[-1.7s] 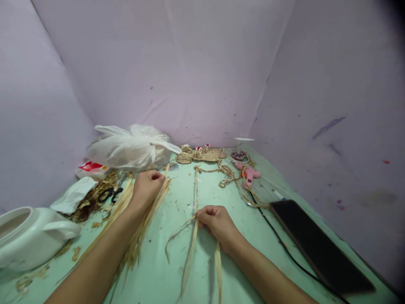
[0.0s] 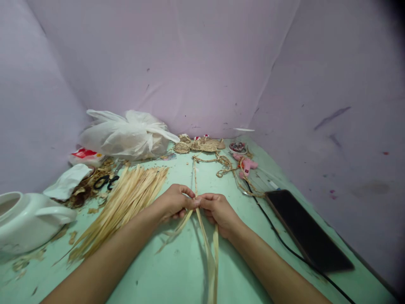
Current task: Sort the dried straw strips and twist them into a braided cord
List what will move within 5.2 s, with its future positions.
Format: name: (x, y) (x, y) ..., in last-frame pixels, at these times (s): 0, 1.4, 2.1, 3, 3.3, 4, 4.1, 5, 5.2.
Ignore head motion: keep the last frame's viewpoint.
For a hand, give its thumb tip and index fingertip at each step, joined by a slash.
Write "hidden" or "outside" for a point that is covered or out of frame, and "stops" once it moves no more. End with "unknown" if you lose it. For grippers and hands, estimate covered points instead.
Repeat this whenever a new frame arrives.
left hand: (203, 202)/(194, 200) (193, 204)/(193, 205) (195, 208)/(191, 208) (193, 207)/(193, 209) (193, 207)/(194, 210) (195, 208)/(196, 209) (195, 209)/(196, 210) (168, 195)/(165, 201) (154, 174)/(153, 168)
right hand: (196, 203)/(196, 203) (194, 202)/(193, 204) (198, 224)/(195, 226) (191, 207)/(189, 215) (193, 208)/(187, 218) (190, 209)/(188, 216) (190, 207)/(189, 215) (194, 205)/(194, 211) (194, 205)/(195, 211)

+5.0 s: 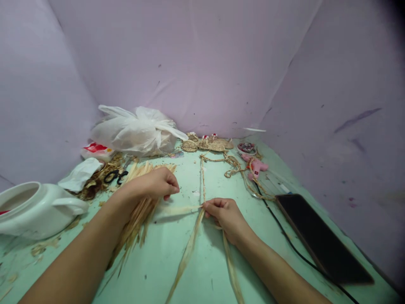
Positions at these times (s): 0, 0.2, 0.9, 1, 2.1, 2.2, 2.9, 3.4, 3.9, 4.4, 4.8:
left hand: (177, 193)/(174, 198) (163, 171)/(162, 165) (206, 224)/(208, 226) unknown
right hand: (203, 204)/(202, 210) (202, 204)/(203, 210) (204, 208)/(203, 208) (204, 206)/(204, 208) (211, 218)/(208, 223) (210, 221)/(207, 225) (216, 195)/(214, 197) (204, 208)/(207, 212) (206, 208)/(209, 210) (208, 210)/(210, 210) (217, 217)/(214, 219)

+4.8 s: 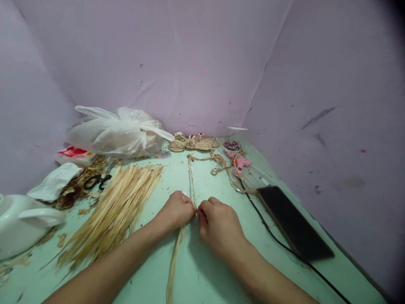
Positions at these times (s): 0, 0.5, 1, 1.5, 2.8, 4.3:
left hand: (189, 214)/(189, 216) (195, 215)/(191, 216) (190, 216)/(185, 219) (190, 223)/(188, 232) (193, 218)/(190, 219) (147, 177)/(149, 176)
right hand: (203, 214)/(200, 217) (195, 213)/(201, 223) (193, 210)/(196, 216) (193, 211)/(193, 214) (195, 242)/(192, 240) (190, 211)/(194, 219)

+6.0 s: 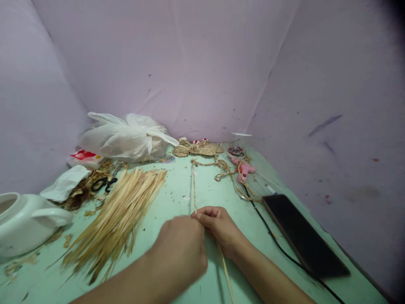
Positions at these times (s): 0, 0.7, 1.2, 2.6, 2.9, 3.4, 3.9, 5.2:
left hand: (201, 239)/(201, 243) (191, 227)/(192, 230) (194, 228)/(193, 229) (202, 250)/(203, 252) (201, 218)/(202, 224) (199, 223)/(196, 227) (200, 222)/(193, 225) (196, 228)/(196, 236)
right hand: (192, 215)/(194, 220) (205, 230)/(202, 235) (190, 239)/(197, 251) (194, 218)/(198, 223) (193, 220)/(199, 224) (196, 220)/(200, 221) (197, 221)/(199, 223) (192, 222)/(196, 233)

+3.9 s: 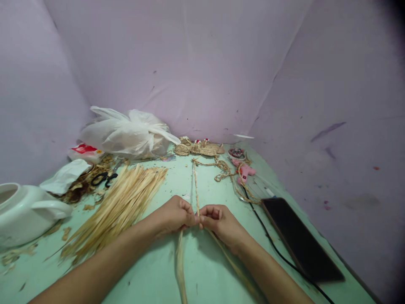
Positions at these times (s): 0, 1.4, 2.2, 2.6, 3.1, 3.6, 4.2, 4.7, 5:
dried straw strip: hidden hidden hidden hidden hidden hidden (129, 209) (157, 253) (160, 251)
left hand: (199, 222)/(192, 224) (195, 227)/(195, 235) (199, 231)/(195, 243) (192, 231)/(195, 237) (142, 176)/(142, 178) (139, 180)/(142, 181) (140, 181)/(140, 184) (176, 230)/(174, 233) (190, 223)/(186, 230)
right hand: (196, 221)/(198, 222) (192, 221)/(195, 232) (193, 222)/(196, 226) (191, 226)/(195, 230) (193, 228)/(196, 234) stops

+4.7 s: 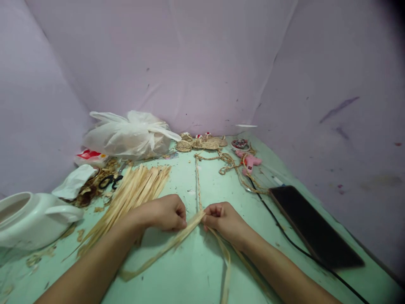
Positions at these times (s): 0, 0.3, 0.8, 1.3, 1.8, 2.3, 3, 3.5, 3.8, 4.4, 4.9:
dried straw strip: (166, 248) (169, 246) (167, 247) (170, 262) (171, 255) (174, 257) hidden hidden hidden hidden hidden
left hand: (183, 226)/(181, 228) (196, 218)/(194, 225) (193, 222)/(183, 225) (196, 223)/(196, 230) (201, 221)/(199, 227) (196, 223)/(193, 223) (201, 226)/(203, 228) (203, 224)/(199, 229) (198, 226)/(201, 233) (203, 227)/(201, 206) (205, 216)/(198, 201)
right hand: (204, 222)/(203, 227) (203, 222)/(204, 227) (204, 221)/(203, 224) (201, 222)/(201, 223) (200, 220)/(202, 221) (210, 226)/(206, 231) (201, 239)/(205, 245) (197, 221)/(204, 228) (199, 219)/(201, 227) (199, 218)/(200, 226) (199, 212)/(200, 220)

